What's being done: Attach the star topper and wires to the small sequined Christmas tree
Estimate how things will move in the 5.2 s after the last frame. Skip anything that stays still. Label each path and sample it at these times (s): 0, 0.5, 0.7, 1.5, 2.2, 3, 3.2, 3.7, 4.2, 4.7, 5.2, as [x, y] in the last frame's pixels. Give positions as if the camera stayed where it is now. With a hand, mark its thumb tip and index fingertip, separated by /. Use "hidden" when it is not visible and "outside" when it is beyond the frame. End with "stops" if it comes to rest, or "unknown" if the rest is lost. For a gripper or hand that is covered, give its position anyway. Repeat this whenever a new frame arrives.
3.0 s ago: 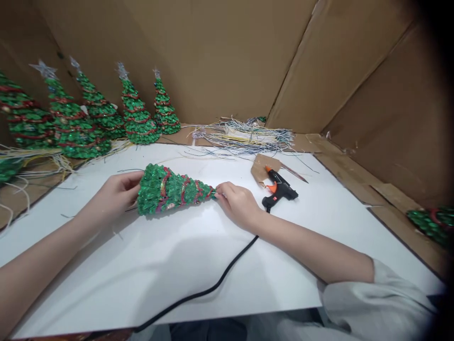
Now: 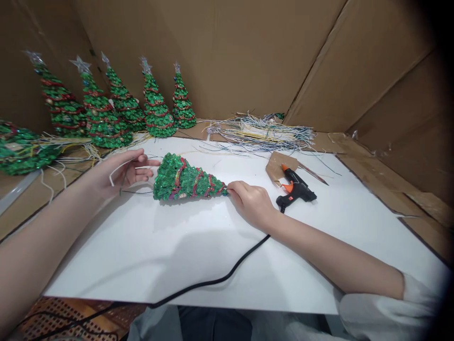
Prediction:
thin white and dark wires: [128, 172] [136, 171] [132, 179] [132, 179] [132, 179] [132, 179] [132, 179] [147, 178] [153, 181] stops
left hand: [148, 152]/[140, 162] [138, 157]/[135, 162] [110, 138]/[106, 140] [208, 196]/[216, 180] [210, 198]/[216, 182] [209, 196]/[214, 180] [210, 196]/[214, 180] [145, 173]/[147, 178] [157, 180]/[159, 183] [151, 178]/[159, 183] [148, 183]/[161, 183]
right hand: [232, 190]/[229, 192] [232, 192]/[231, 192] [233, 193]/[231, 193] [231, 194]/[229, 194] [231, 194]/[228, 194] [243, 191]/[245, 195] [241, 192]/[242, 194] [233, 195]/[236, 189] [222, 196]/[227, 182] [194, 192]/[196, 166] [195, 191]/[195, 164]

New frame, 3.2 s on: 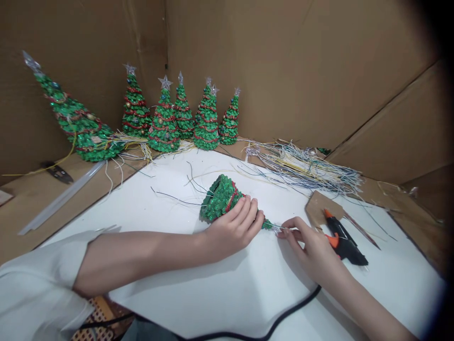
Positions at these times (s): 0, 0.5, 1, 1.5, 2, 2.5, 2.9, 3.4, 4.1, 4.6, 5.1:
small green sequined Christmas tree: [227, 203] [231, 202] [231, 202] [230, 199] [232, 198] [231, 197] [231, 197] [229, 198] [226, 193] stops
clear star topper: [279, 229] [279, 227] [279, 230] [279, 228] [280, 226] [281, 224] [282, 223] [278, 221] [276, 220] [276, 221] hidden
thin white and dark wires: [185, 194] [196, 191] [197, 193] [196, 196] [196, 196] [197, 193] [193, 193] [200, 166] [198, 165] stops
left hand: [253, 227]/[262, 212] [198, 188]/[196, 191] [203, 195]/[201, 196] [200, 192]/[203, 197] [194, 195]/[203, 196] [203, 195]/[205, 195] [206, 181]/[208, 175] [217, 172]/[217, 177] [209, 168]/[210, 173] [205, 164]/[207, 171] [208, 170]/[213, 169]
right hand: [285, 231]/[285, 233] [276, 231]/[278, 225] [265, 230]/[272, 216] [237, 217]/[242, 190] [239, 218]/[243, 188] [283, 219]/[277, 221] [282, 219]/[275, 221] [277, 218]/[271, 220] [272, 215]/[266, 217] [272, 217]/[266, 219] [254, 220]/[254, 204]

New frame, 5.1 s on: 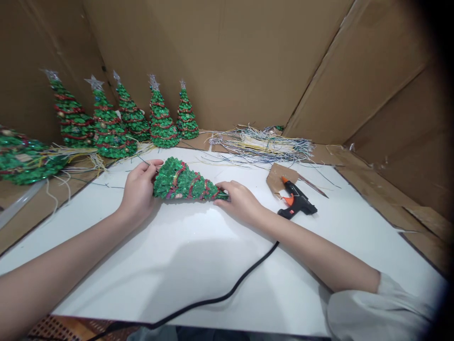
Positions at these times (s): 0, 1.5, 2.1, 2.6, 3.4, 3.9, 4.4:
small green sequined Christmas tree: [184, 184] [180, 190] [178, 193] [177, 194] [185, 185] [189, 184] [185, 172]
black and orange hot glue gun: [299, 200] [299, 200] [299, 200] [299, 200] [299, 200] [298, 198] [308, 180]
clear star topper: hidden hidden hidden [229, 206] [231, 200] [234, 202] [228, 187]
thin white and dark wires: [142, 160] hidden [126, 145] [121, 143] [154, 135] [180, 166] [168, 156]
right hand: [216, 202]/[215, 189] [217, 209]/[214, 201] [216, 212]/[213, 202] [225, 207]/[221, 208] [226, 200]/[221, 203] [288, 209]/[283, 211] [308, 194]/[312, 194]

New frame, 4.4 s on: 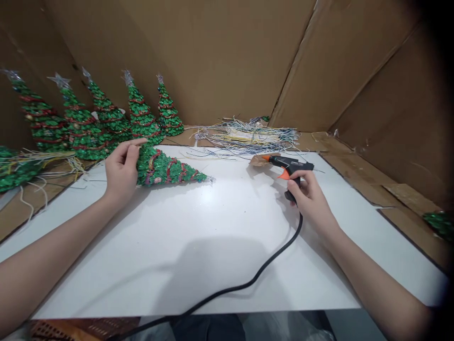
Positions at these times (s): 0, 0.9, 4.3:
black and orange hot glue gun: [289, 168] [299, 161] [229, 236]
clear star topper: [211, 180] [217, 178] [218, 192]
thin white and dark wires: [142, 153] [110, 132] [116, 181]
left hand: [137, 147]/[146, 143] [131, 152]/[133, 162] [178, 206]/[180, 206]
right hand: [287, 181]/[292, 180] [296, 178]/[294, 179] [242, 224]/[239, 220]

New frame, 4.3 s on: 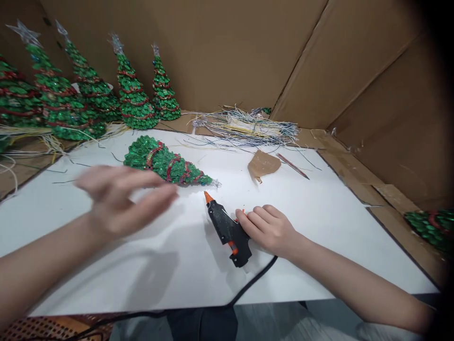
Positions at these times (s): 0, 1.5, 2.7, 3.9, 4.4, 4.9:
black and orange hot glue gun: [229, 230] [227, 234] [227, 236] [334, 163] [332, 162] [289, 175]
left hand: [175, 197]/[178, 198] [197, 210]/[204, 212] [188, 197]/[193, 199] [261, 151]/[267, 152] [263, 185]/[258, 182] [206, 167]/[209, 163]
right hand: [242, 218]/[238, 214] [240, 222]/[235, 217] [240, 223]/[236, 219] [323, 164]/[309, 170] [335, 164]/[307, 169] [294, 182]/[270, 191]

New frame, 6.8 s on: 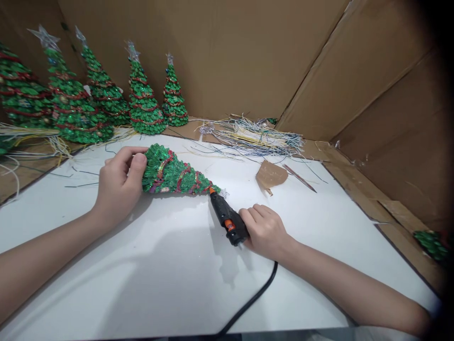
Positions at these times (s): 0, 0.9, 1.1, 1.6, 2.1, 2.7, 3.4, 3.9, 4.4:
black and orange hot glue gun: [229, 218] [229, 219] [229, 219] [230, 220] [230, 222] [230, 220] [258, 223] [318, 192] [322, 190]
thin white and dark wires: [85, 173] [85, 173] [85, 173] [85, 173] [85, 173] [85, 174] [76, 169] [83, 168] [83, 168]
right hand: [239, 222]/[243, 226] [240, 222]/[244, 227] [240, 222]/[244, 226] [240, 223]/[245, 227] [240, 224]/[247, 228] [239, 225]/[242, 220] [263, 230]/[257, 219] [325, 191]/[302, 203] [313, 213]/[310, 201]

